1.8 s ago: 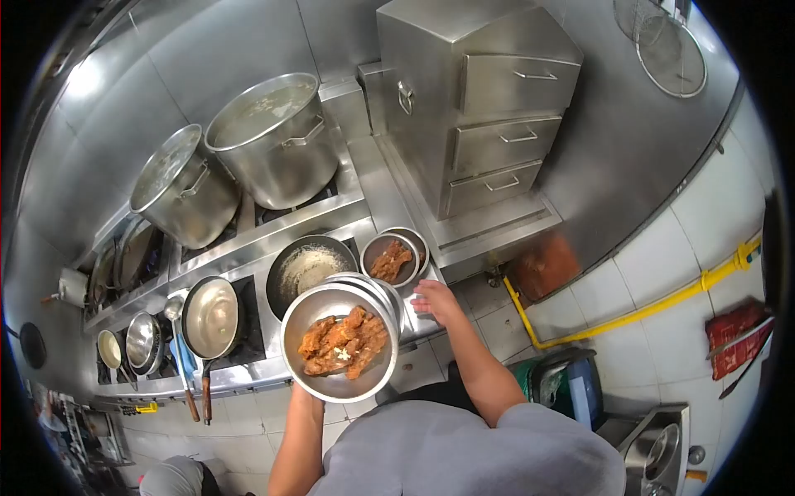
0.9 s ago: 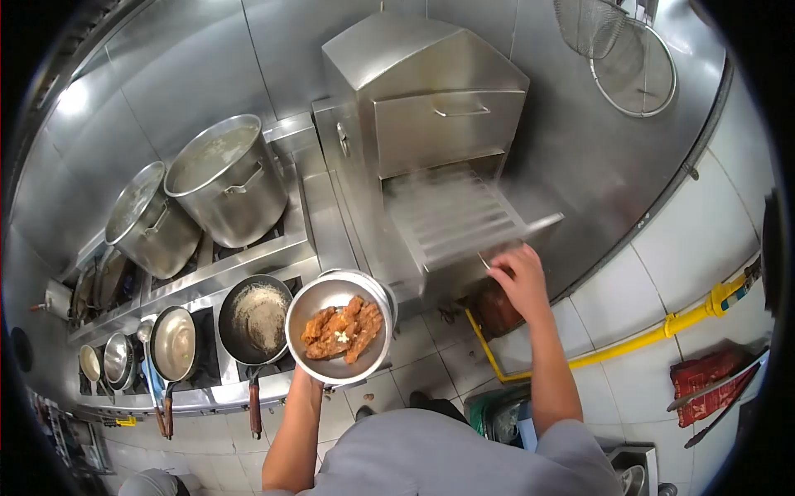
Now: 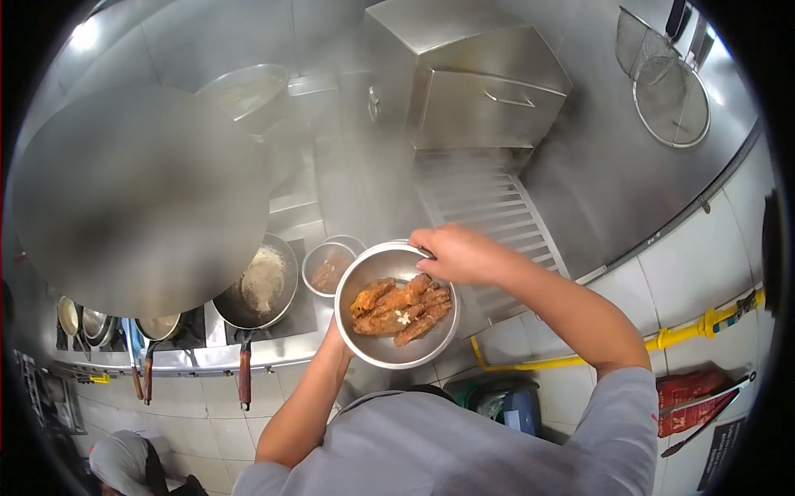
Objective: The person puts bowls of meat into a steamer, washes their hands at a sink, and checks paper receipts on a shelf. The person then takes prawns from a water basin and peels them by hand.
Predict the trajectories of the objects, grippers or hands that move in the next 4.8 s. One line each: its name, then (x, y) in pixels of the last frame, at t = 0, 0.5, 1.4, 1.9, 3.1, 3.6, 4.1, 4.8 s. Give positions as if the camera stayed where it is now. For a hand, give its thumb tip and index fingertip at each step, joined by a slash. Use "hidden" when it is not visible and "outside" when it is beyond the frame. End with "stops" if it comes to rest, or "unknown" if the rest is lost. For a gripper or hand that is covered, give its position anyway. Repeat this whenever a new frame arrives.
steel steamer drawer with handle: (497, 236) (497, 236) (497, 236) (497, 236) (497, 236) (497, 236) (497, 236) (542, 280)
steel bowl of meat: (396, 306) (467, 214) (498, 168) stops
steel bowl of meat: hidden (396, 294) (402, 288) (452, 249) (543, 220) stops
steel bowl of meat: hidden hidden hidden (401, 288) (436, 230) (448, 231) (494, 259) (520, 251)
steel bowl of meat: hidden hidden hidden hidden (476, 239) (457, 184) stops
left hand: (362, 282)/(384, 277) (365, 290)/(373, 283) (367, 283)/(376, 277) (367, 280)/(375, 286) (375, 231)/(390, 241) (396, 226)/(407, 237) (446, 249)/(443, 262) (436, 209)/(430, 207)
right hand: (421, 265)/(417, 245) (508, 210)/(504, 203) (454, 246)/(450, 229) (489, 231)/(486, 224) (477, 241)/(474, 230) (477, 219)/(479, 205) (598, 176)/(591, 153) (553, 315)/(541, 318)

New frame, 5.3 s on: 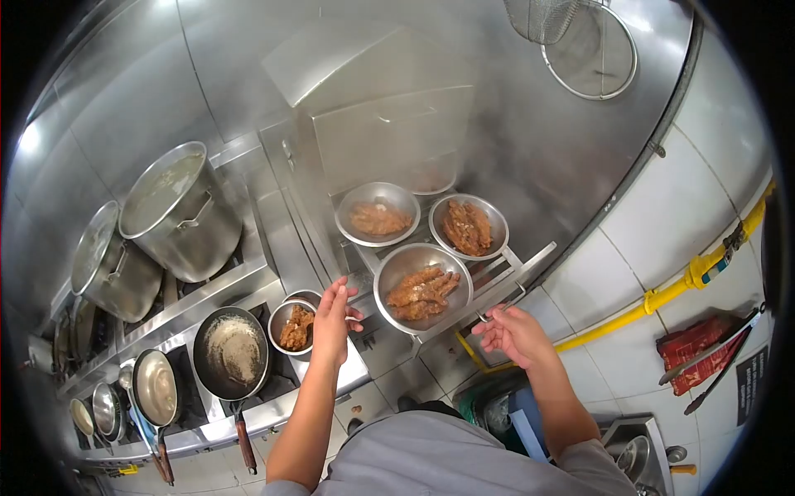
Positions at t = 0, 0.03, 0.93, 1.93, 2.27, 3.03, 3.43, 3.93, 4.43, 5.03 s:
steel steamer drawer with handle: (478, 283) (479, 282) (426, 232) (363, 208) (343, 215) (366, 203) stops
steel steamer drawer with handle: (394, 134) (394, 134) (394, 134) (394, 134) (394, 134) (394, 134) (394, 134) (394, 134) (411, 158) (456, 206)
steel bowl of meat: (294, 327) (294, 327) (294, 327) (294, 327) (294, 327) (294, 326) (293, 327) (301, 335) (274, 305) (344, 220)
left hand: (342, 288)/(345, 280) (343, 290)/(346, 282) (325, 329)/(328, 319) (301, 352)/(308, 356) (288, 353)/(293, 355) (292, 345)/(293, 350) (293, 348)/(289, 352) (294, 352)/(289, 351) (253, 318)/(253, 320) (303, 213)/(308, 221)
right hand: (497, 310)/(488, 314) (496, 309)/(487, 313) (444, 237)/(436, 243) (402, 192)/(397, 198) (394, 186)/(390, 192) (395, 256)/(393, 237) (381, 163)/(388, 155) (390, 158)/(399, 141) (423, 156)/(430, 152) (524, 273)/(531, 264)

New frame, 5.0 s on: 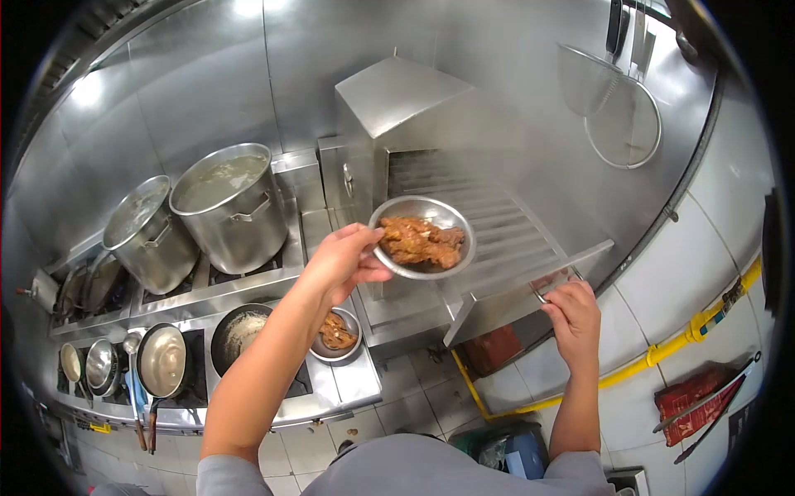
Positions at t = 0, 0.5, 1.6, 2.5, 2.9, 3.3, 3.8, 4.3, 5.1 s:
steel steamer drawer with handle: (497, 248) (493, 256) (495, 258) (468, 210) (438, 173) (412, 194) hidden hidden hidden
steel bowl of meat: (421, 238) (460, 175) (460, 175) hidden hidden hidden hidden hidden hidden
steel bowl of meat: (334, 334) (334, 334) (331, 274) (466, 173) hidden hidden hidden hidden hidden
left hand: (377, 229)/(378, 236) (383, 231)/(377, 220) (286, 282)/(289, 289) (371, 291)/(376, 296) (326, 455)/(322, 453) outside outside outside outside
right hand: (545, 306)/(551, 299) (543, 306)/(549, 296) (542, 303)/(549, 293) (493, 215)/(498, 210) (452, 171)/(454, 167) (404, 198)/(413, 182) outside outside unknown

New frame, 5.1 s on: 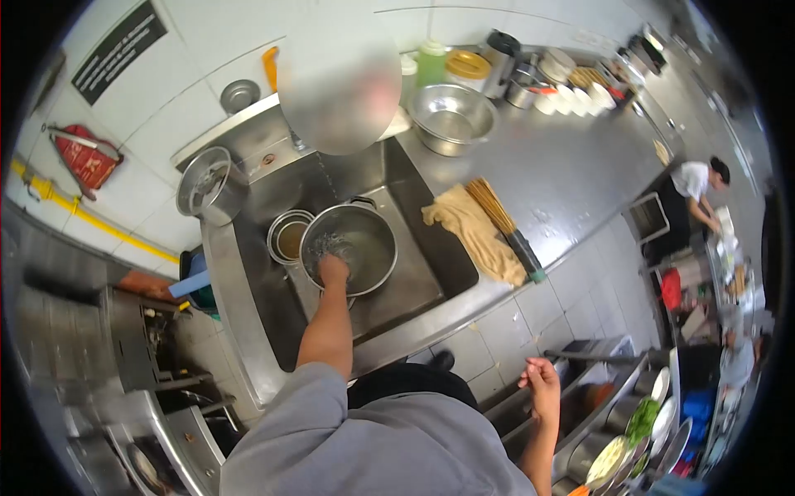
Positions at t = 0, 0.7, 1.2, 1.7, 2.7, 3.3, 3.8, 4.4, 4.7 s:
left hand: (338, 259)/(332, 254) (353, 246)/(362, 246) (324, 177)/(329, 166) (441, 220)/(424, 198) (668, 251)/(665, 254) (644, 290)/(643, 293) (693, 269)/(692, 271) (675, 271)/(671, 269) (689, 308)/(688, 306)
right hand: (530, 366)/(527, 361) (425, 228)/(414, 233) (350, 224)/(328, 243) (411, 183)/(413, 192) (661, 277)/(674, 261) (673, 270)/(676, 269) (676, 302)/(673, 305) (676, 338)/(673, 339) (680, 363)/(674, 364)

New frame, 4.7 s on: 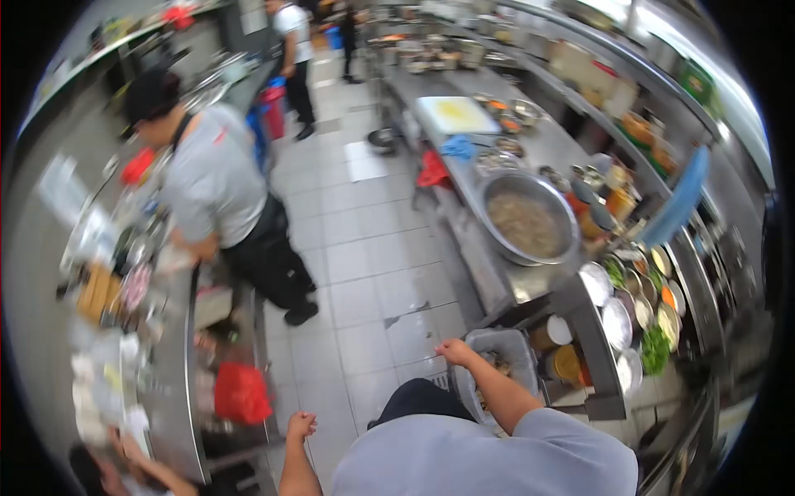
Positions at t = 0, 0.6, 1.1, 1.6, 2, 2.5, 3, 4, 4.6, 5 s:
white paper receipt: hidden (536, 22) (536, 22) (536, 22) (536, 22) (528, 23) (508, 16) (490, 18) (491, 22) (494, 24)
left hand: (317, 415)/(314, 417) (363, 279)/(363, 283) (358, 221)/(357, 225) (363, 165)/(362, 169) (367, 151)/(366, 155) (380, 139)/(379, 143) (392, 119)/(391, 122) (383, 119)/(382, 123) stops
right hand: (435, 352)/(440, 355) (448, 303)/(450, 300) (413, 164)/(410, 167) (490, 59)/(495, 59) (530, 29)/(540, 31) (527, 23)/(532, 24) (504, 15)/(512, 17) (487, 13)/(490, 14) stops

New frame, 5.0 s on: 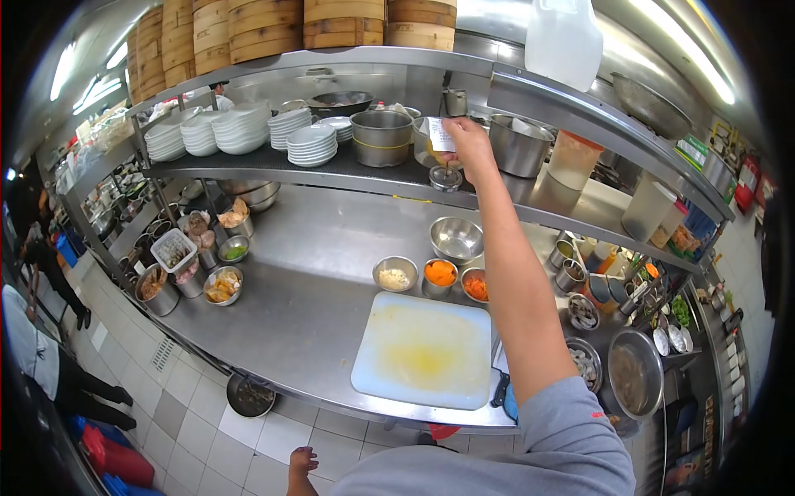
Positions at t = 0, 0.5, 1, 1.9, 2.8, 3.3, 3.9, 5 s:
white paper receipt: (442, 135) (438, 140) (440, 178) (429, 174) hidden hidden hidden hidden
raw prawn: hidden hidden hidden hidden hidden hidden (637, 386) (663, 368)
left hand: (310, 448)/(311, 448) (309, 448)/(309, 448) (311, 442)/(311, 442) (438, 457)/(434, 457) (640, 396)/(640, 392) (619, 397)/(622, 393) (633, 388)/(632, 387) (654, 368)/(657, 355)
right hand: (445, 122)/(441, 127) (442, 131)/(442, 132) (445, 178)/(452, 162) (509, 441)/(509, 448) (615, 465)/(611, 465) (636, 444)/(632, 445) (663, 395)/(660, 394) (667, 373)/(662, 368)

